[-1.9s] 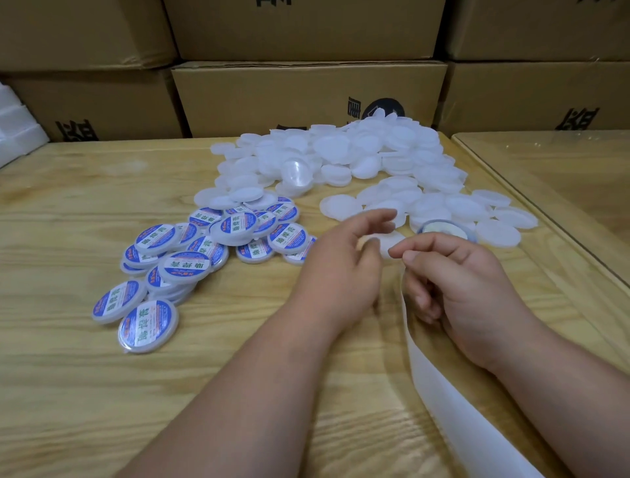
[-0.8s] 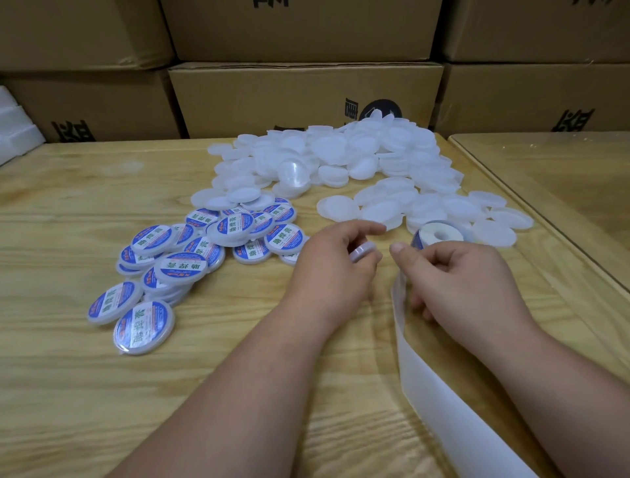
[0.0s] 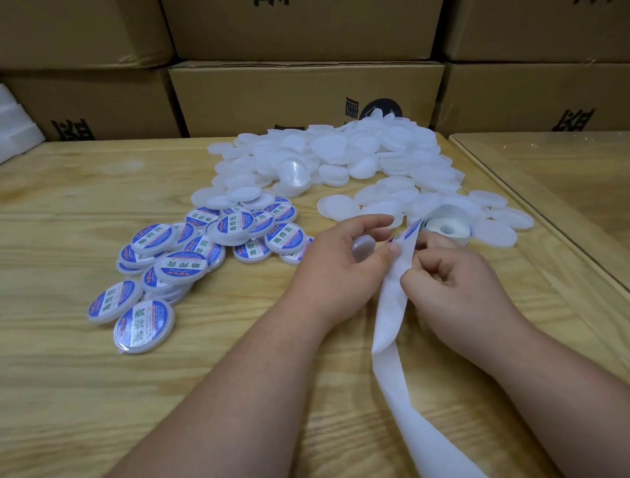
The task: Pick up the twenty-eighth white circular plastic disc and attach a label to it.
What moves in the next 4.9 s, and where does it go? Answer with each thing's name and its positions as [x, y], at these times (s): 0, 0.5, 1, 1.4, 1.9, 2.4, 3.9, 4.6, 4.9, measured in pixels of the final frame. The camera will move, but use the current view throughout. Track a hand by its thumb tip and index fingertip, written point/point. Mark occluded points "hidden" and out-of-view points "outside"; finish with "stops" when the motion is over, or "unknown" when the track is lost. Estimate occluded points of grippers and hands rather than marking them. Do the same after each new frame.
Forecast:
label roll with trailing backing strip: [447, 230] [454, 222] [450, 223] [447, 222] [434, 220] [429, 235] [432, 232] stops
white plastic disc: [362, 247] [367, 254] [369, 256] [366, 252] [352, 240] [341, 234] [365, 239] [368, 244] [364, 240]
round blue printed label: [411, 232] [409, 237] [409, 244] [404, 245] [390, 235] [387, 224] [372, 245] [371, 244] [366, 240]
left hand: [397, 242]/[397, 217] [402, 251]/[408, 244] [403, 252]/[407, 242] [401, 247]/[400, 250] [378, 234]/[384, 219] [368, 223]/[379, 212] [343, 225]/[378, 212] [361, 239]/[387, 219] [361, 249]/[382, 203]
right hand: [409, 279]/[423, 300] [410, 251]/[404, 250] [400, 261]/[398, 263] [401, 259]/[397, 256] [416, 263]/[406, 225] [403, 244]/[409, 236] [394, 252]/[403, 270] [393, 245]/[388, 259] [399, 249]/[382, 249]

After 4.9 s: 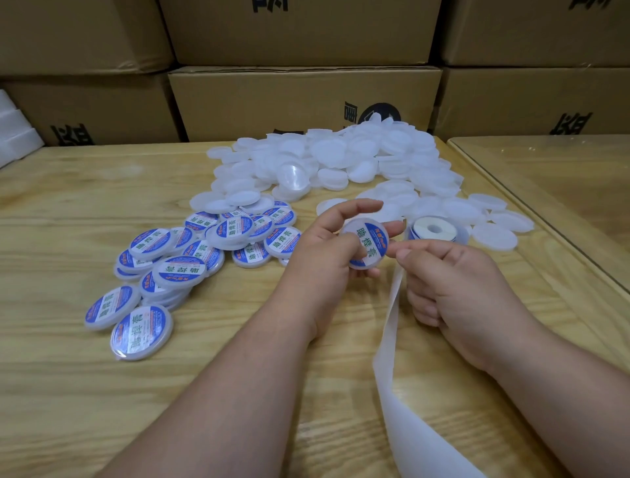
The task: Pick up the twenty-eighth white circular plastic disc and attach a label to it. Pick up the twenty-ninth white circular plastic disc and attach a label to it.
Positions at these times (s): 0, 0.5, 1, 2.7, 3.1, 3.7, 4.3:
label roll with trailing backing strip: [434, 232] [434, 232] [434, 232] [461, 246] [467, 238] [470, 244] [473, 235]
white plastic disc: [364, 243] [320, 217] [277, 225] stops
white plastic disc: hidden hidden hidden hidden hidden [374, 226] [378, 251]
round blue printed label: [366, 243] [321, 217] hidden hidden hidden hidden hidden
round blue printed label: hidden hidden hidden [472, 326] [458, 331] [435, 341] [432, 316]
round blue printed label: hidden hidden hidden [447, 285] [438, 290] [422, 298] [423, 273]
left hand: [361, 253]/[382, 206] [301, 192]/[326, 190] [289, 218]/[217, 201] unknown
right hand: [399, 253]/[382, 253] [497, 224]/[482, 218] [480, 225]/[474, 218] [469, 217]/[454, 243] [448, 237]/[465, 219] [451, 226]/[479, 262] [423, 277]/[429, 300]

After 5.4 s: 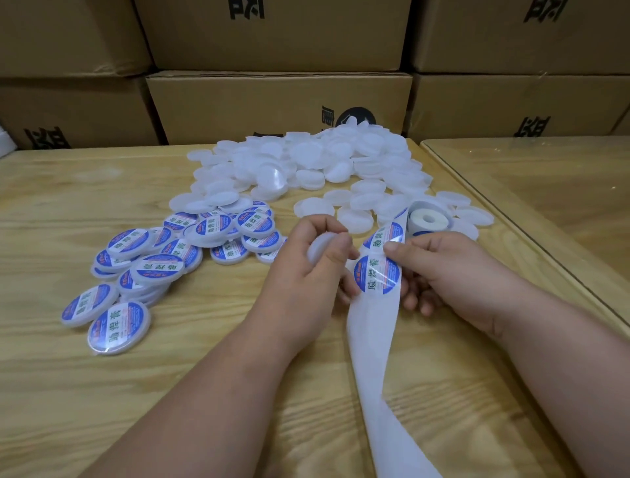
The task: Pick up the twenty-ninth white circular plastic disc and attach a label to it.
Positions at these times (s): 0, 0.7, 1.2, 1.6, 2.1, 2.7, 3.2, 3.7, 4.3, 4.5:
white plastic disc: [323, 247] [343, 259] [339, 255] [301, 243] [313, 248] [325, 256] [326, 238] [333, 243] stops
round blue printed label: [376, 274] [379, 275] [368, 276] [346, 226] [357, 232] [361, 231] [359, 223] [339, 247] [345, 247] [339, 245]
round blue printed label: [385, 238] [385, 234] [382, 234] [397, 227] hidden hidden hidden hidden hidden hidden
left hand: [345, 236]/[349, 233] [389, 258]/[375, 246] [360, 260]/[371, 250] [325, 238]/[341, 227] [339, 231]/[356, 230] [339, 225]/[358, 230] [308, 223]/[336, 214] [325, 224]/[351, 215] [341, 212]/[355, 217] [349, 227]/[352, 217]
right hand: [384, 245]/[382, 278] [382, 259]/[386, 269] [383, 257]/[380, 270] [408, 245]/[412, 262] [381, 234]/[384, 220] [382, 235]/[384, 234] [379, 237]/[383, 245] [358, 254]/[375, 262] [360, 252]/[361, 257] [365, 245]/[356, 251]

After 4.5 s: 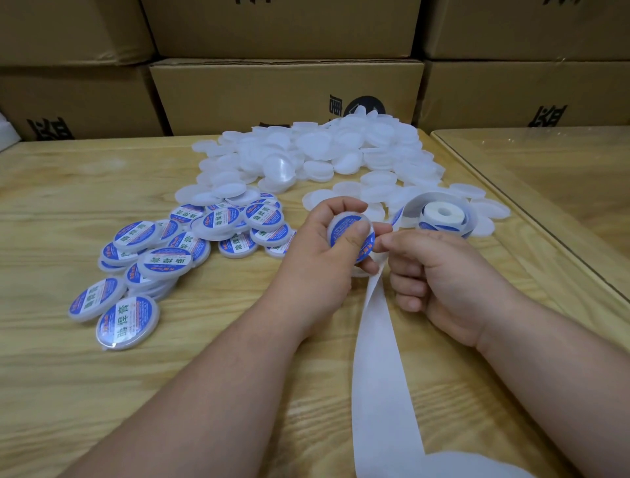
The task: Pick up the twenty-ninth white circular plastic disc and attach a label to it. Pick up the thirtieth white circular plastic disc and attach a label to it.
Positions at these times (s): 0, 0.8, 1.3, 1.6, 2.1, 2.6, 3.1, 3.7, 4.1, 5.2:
label roll with trailing backing strip: [442, 217] [440, 213] [441, 206] [442, 206] [442, 207] [439, 215] [426, 226] [430, 215] [431, 213] [440, 213]
white plastic disc: [350, 237] [261, 197] [213, 214] stops
white plastic disc: [360, 270] [360, 270] [360, 270] [356, 257] [351, 250] [337, 249] [337, 246] [331, 245] [330, 242] hidden
round blue printed label: [351, 239] [265, 197] hidden hidden hidden hidden hidden hidden hidden hidden
round blue printed label: hidden [395, 217] [412, 216] [409, 216] [401, 221] [386, 261] [359, 295] hidden hidden [383, 244]
left hand: [363, 220]/[366, 210] [249, 195]/[280, 195] [254, 191]/[180, 191] [357, 246]/[369, 215] [375, 265]/[371, 215] [372, 240]/[361, 233] [350, 237]/[372, 225] [393, 245]/[384, 240] [383, 240]/[379, 235] [372, 255]/[375, 259]
right hand: [379, 239]/[369, 245] [390, 226]/[383, 222] [414, 229]/[429, 213] [408, 224]/[432, 209] [414, 228]/[408, 231] [394, 267]/[411, 283] [382, 312]/[375, 317] [375, 243]/[379, 244] [379, 243]/[386, 246] [395, 241]/[390, 252]

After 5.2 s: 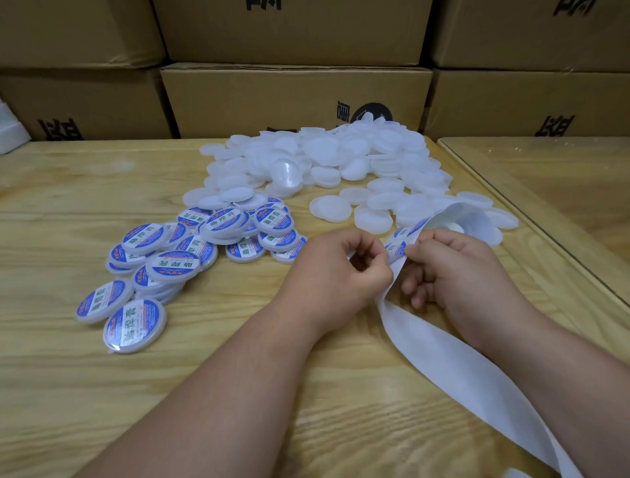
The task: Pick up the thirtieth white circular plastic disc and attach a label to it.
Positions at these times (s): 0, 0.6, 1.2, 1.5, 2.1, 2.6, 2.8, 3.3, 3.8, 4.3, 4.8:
label roll with trailing backing strip: [455, 225] [455, 222] [456, 223] [455, 221] [440, 217] stops
white plastic disc: hidden [344, 249] [346, 253] [329, 242] [327, 241] [326, 244] [325, 245] [325, 248] [313, 224] [337, 222] [336, 230]
round blue printed label: [393, 252] [387, 252] [392, 251] [375, 246] [377, 237] [383, 245] [384, 246] [398, 223] [398, 226] [398, 225] [379, 241]
left hand: [380, 263]/[384, 268] [408, 261]/[391, 232] [387, 246]/[388, 253] [366, 228]/[367, 237] [359, 228]/[370, 226] [365, 234]/[376, 237] [366, 232]/[377, 239] [322, 241]/[326, 208] [325, 222]/[320, 199] [336, 215]/[335, 200] [331, 229]/[345, 199]
right hand: [404, 250]/[400, 261] [413, 253]/[408, 269] [412, 252]/[408, 268] [423, 258]/[416, 272] [404, 244]/[409, 235] [405, 242]/[405, 236] [404, 248]/[409, 245] [411, 245]/[416, 248] [412, 247]/[413, 250] [406, 243]/[420, 250] [400, 259]/[403, 262]

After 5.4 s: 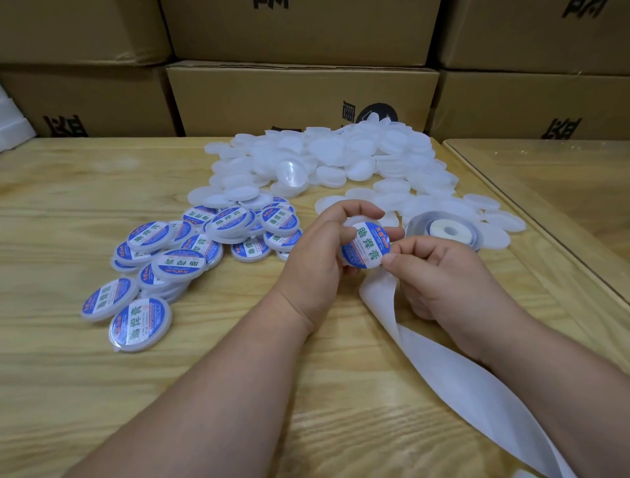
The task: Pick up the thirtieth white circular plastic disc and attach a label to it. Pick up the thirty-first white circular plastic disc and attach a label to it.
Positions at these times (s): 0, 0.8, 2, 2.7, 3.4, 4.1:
label roll with trailing backing strip: [449, 233] [449, 233] [444, 247] [443, 242] [429, 239] [435, 231]
white plastic disc: [361, 240] [364, 243] hidden [271, 279] stops
left hand: [353, 236]/[378, 216] [357, 246]/[384, 221] [256, 199]/[214, 185] [384, 229]/[385, 210] [413, 281]/[404, 225] [380, 248]/[358, 212]
right hand: [382, 257]/[381, 267] [380, 259]/[379, 271] [435, 224]/[457, 210] [428, 246]/[446, 226] [442, 226]/[431, 265] [428, 242]/[429, 265]

